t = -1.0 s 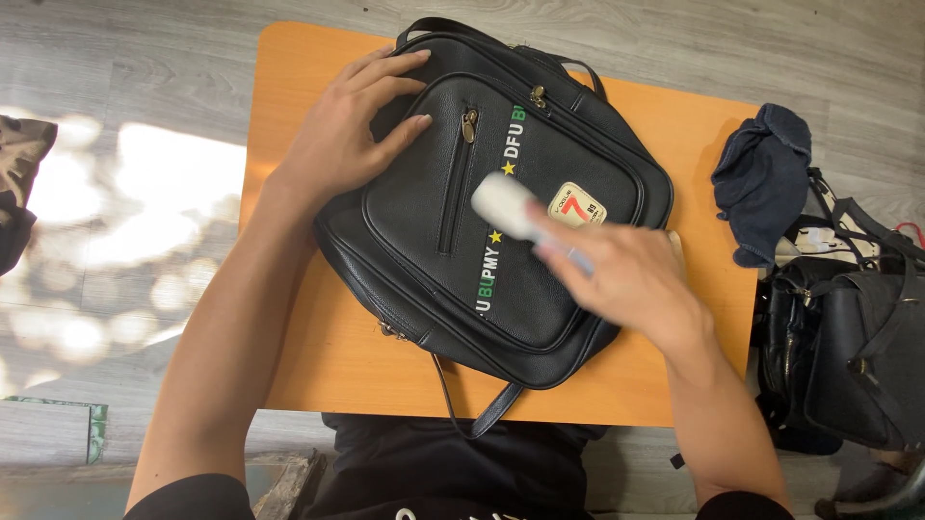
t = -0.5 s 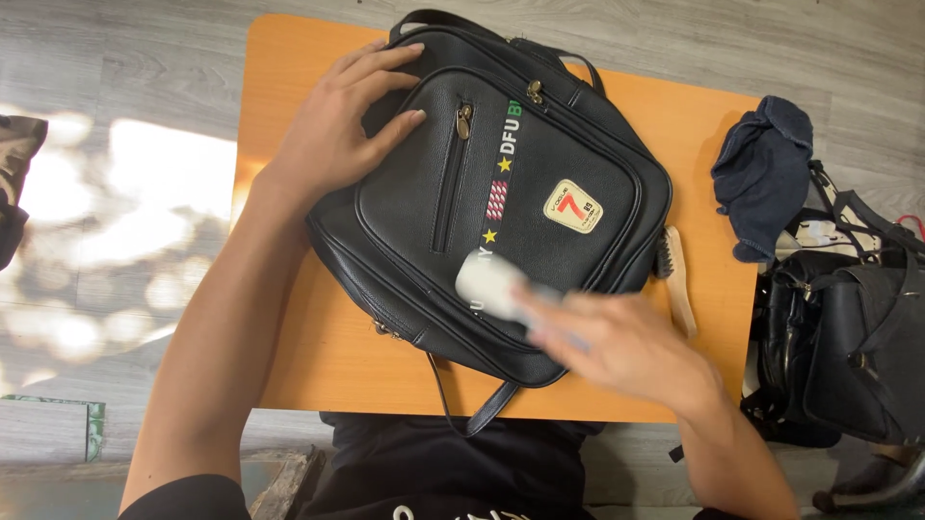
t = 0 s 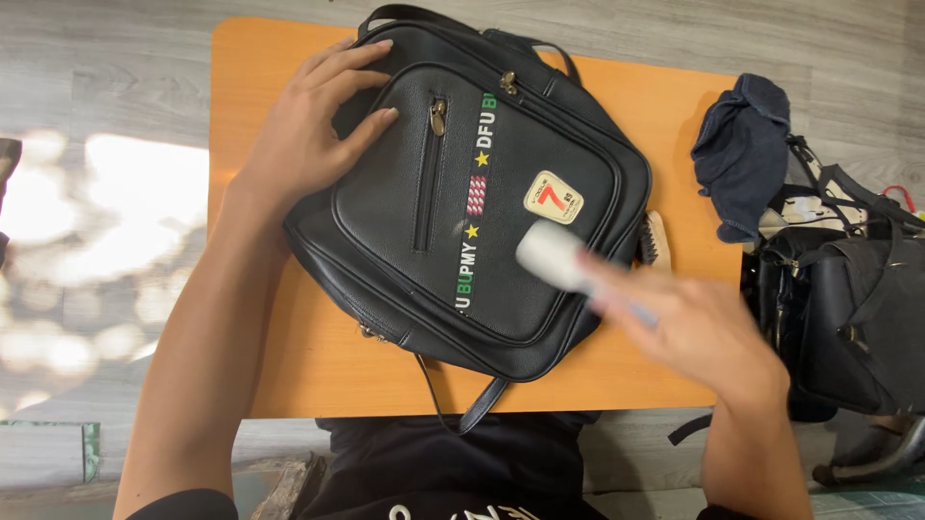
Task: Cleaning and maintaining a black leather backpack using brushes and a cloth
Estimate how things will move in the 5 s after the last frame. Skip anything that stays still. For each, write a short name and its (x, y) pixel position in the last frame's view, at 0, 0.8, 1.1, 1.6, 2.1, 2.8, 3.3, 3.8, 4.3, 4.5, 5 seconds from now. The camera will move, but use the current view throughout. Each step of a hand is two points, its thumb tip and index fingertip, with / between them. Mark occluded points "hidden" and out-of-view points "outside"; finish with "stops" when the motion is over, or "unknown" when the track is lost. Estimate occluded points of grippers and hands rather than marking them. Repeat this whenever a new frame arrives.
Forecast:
white brush with pale blue handle: (577, 269) (577, 171) (557, 151) (470, 170) (426, 151) (417, 241) (506, 255) (593, 215) (521, 315) (464, 270) (453, 275)
left hand: (393, 113)/(390, 83) (392, 117)/(389, 85) (391, 115)/(389, 83) (390, 117)/(388, 85) (357, 98)/(386, 85) (384, 113)/(387, 84) (385, 109)/(389, 83) (389, 110)/(392, 84) (387, 110)/(391, 81) (387, 110)/(390, 82) (376, 99)/(386, 86)
right hand: (602, 309)/(584, 254) (588, 210)/(578, 164) (564, 191)/(555, 140) (488, 207)/(467, 159) (438, 195)/(419, 143) (442, 281)/(410, 236) (530, 290)/(507, 244) (597, 259)/(593, 205) (549, 348)/(514, 305) (486, 313)/(458, 265) (481, 317)/(449, 267)

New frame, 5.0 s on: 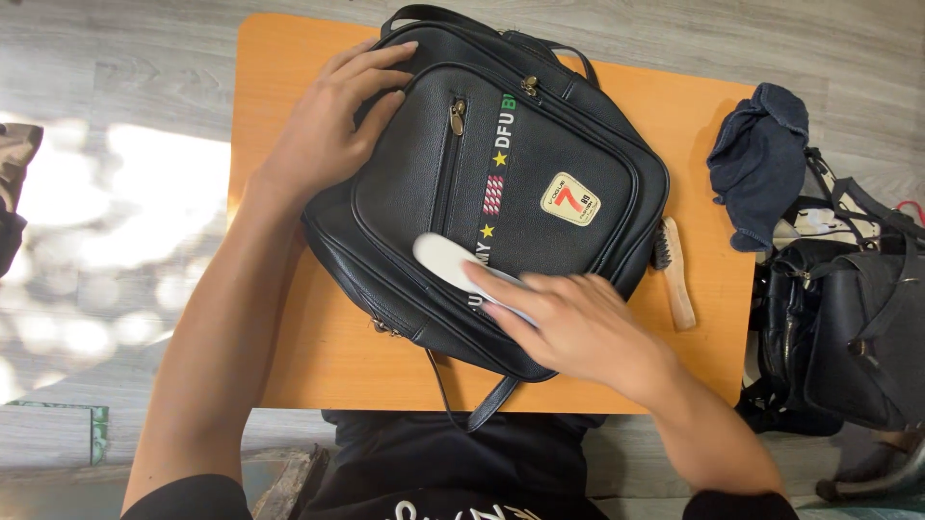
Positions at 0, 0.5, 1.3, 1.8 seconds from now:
white brush with pale blue handle: (471, 272) (457, 226) (530, 259) (492, 245)
right hand: (498, 314)/(468, 264) (472, 266)/(448, 218) (555, 277)/(522, 248) (515, 280)/(487, 238)

